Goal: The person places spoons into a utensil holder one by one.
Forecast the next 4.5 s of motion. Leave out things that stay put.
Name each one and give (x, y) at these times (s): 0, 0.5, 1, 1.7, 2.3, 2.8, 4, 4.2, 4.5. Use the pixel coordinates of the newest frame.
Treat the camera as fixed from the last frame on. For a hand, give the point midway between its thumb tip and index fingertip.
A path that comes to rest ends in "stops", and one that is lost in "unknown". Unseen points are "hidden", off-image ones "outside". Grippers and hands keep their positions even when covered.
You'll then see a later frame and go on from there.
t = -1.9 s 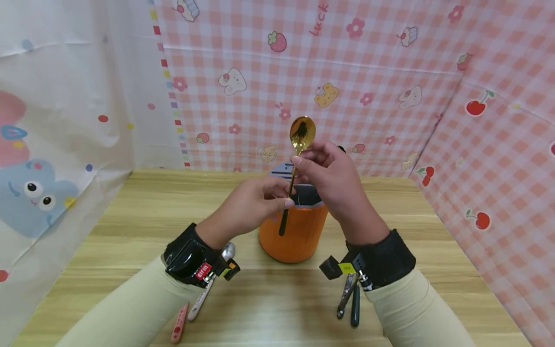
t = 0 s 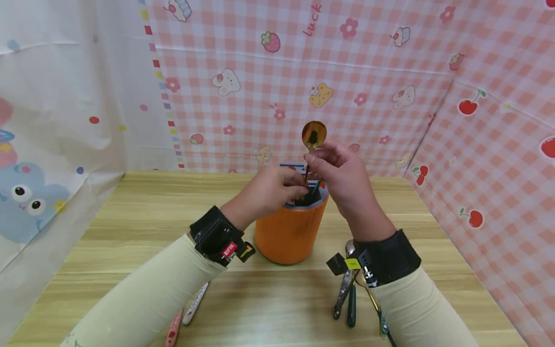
pink-handled spoon: (177, 320) (177, 320) (177, 320) (177, 320) (177, 320) (177, 320) (177, 320) (163, 290) (163, 287)
left hand: (304, 191) (295, 185) (281, 187) (267, 200) (249, 212) (228, 226) (190, 269) (189, 273) (189, 279)
right hand: (308, 154) (315, 150) (305, 160) (270, 183) (246, 203) (229, 220) (199, 262) (195, 266) (195, 268)

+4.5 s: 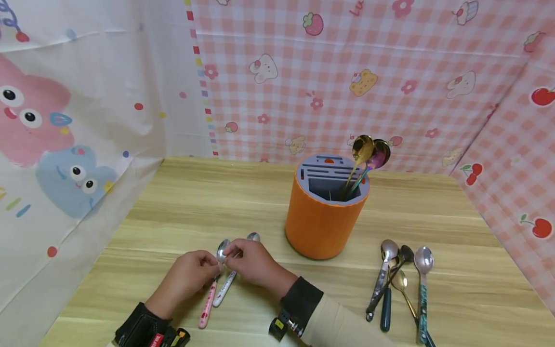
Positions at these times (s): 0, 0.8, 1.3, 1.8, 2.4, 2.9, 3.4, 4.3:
pink-handled spoon: (214, 281) (213, 282) (214, 275) (227, 270) (237, 253) (250, 241) (259, 233) (290, 220)
left hand: (222, 265) (219, 270) (224, 260) (233, 257) (241, 252) (253, 242) (260, 236) (283, 222)
right hand: (227, 255) (224, 259) (228, 255) (234, 246) (238, 226) (250, 215) (257, 207) (282, 190)

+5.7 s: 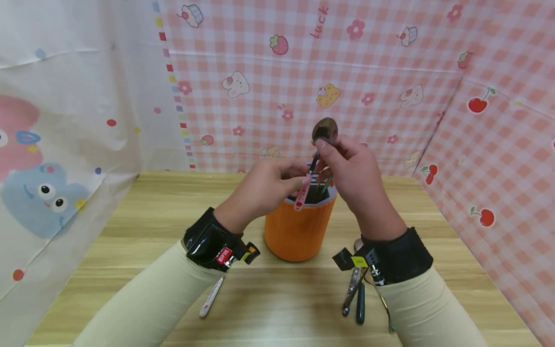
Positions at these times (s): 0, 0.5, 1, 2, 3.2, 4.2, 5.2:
pink-handled spoon: (313, 165) (321, 162) (313, 196) stops
white-handled spoon: (219, 284) (219, 284) (219, 284) (219, 284) (219, 284) (219, 284) (219, 271)
left hand: (308, 177) (311, 176) (306, 182) (281, 188) (245, 226) (228, 258) (226, 272)
right hand: (313, 149) (322, 146) (317, 153) (292, 172) (249, 211) (225, 250) (227, 263)

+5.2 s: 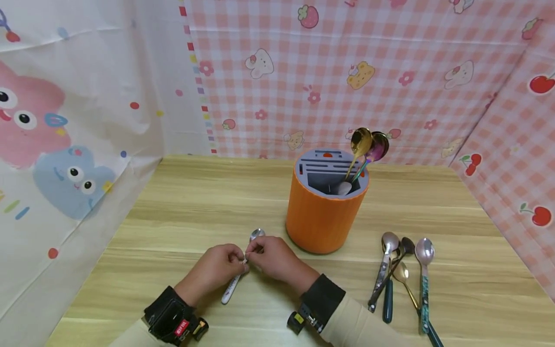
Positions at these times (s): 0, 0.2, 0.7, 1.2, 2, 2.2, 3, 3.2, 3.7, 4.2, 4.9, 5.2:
white-handled spoon: (242, 266) (243, 266) (243, 266) (248, 263) (255, 255) (256, 250) (263, 238) (265, 234) (273, 224) (289, 208) (320, 181) (333, 165)
left hand: (247, 261) (247, 262) (245, 262) (252, 264) (256, 259) (258, 256) (265, 243) (267, 240) (275, 230) (290, 217) (315, 192) (324, 172)
right hand: (248, 252) (248, 252) (248, 252) (250, 246) (256, 236) (258, 232) (264, 220) (265, 216) (273, 206) (289, 192) (318, 165) (329, 150)

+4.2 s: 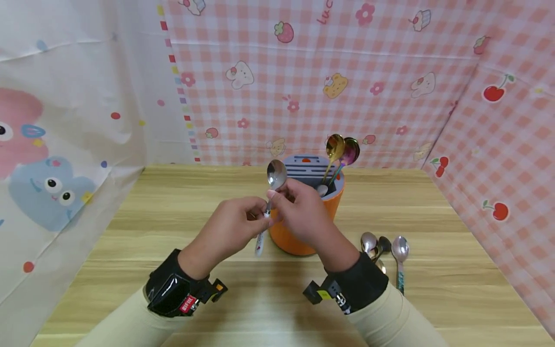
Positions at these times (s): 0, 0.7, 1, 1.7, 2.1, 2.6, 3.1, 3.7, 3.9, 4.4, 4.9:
white-handled spoon: (267, 209) (294, 182) (304, 167) (309, 157) (304, 167) (302, 177) (310, 180) stops
left hand: (270, 219) (294, 194) (301, 175) (305, 165) (299, 175) (287, 176) (299, 189) (315, 203) (322, 209) (335, 236) (343, 261)
right hand: (269, 195) (295, 169) (305, 154) (307, 148) (301, 160) (301, 163) (305, 173) (315, 189) (320, 196) (337, 223) (351, 245)

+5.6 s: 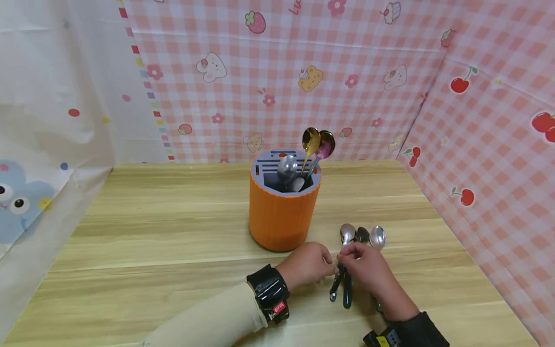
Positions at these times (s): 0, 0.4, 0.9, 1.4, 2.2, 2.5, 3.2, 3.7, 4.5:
long black spoon: (352, 253) (352, 253) (352, 253) (347, 255) (350, 239) (350, 231) (347, 208) (345, 192) (326, 150)
left hand: (330, 267) (330, 278) (329, 280) (331, 275) (336, 272) (337, 267) (333, 247) (328, 228) (312, 193)
right hand: (336, 253) (337, 257) (336, 258) (339, 255) (351, 225) (345, 218) (343, 194) (341, 178) (321, 140)

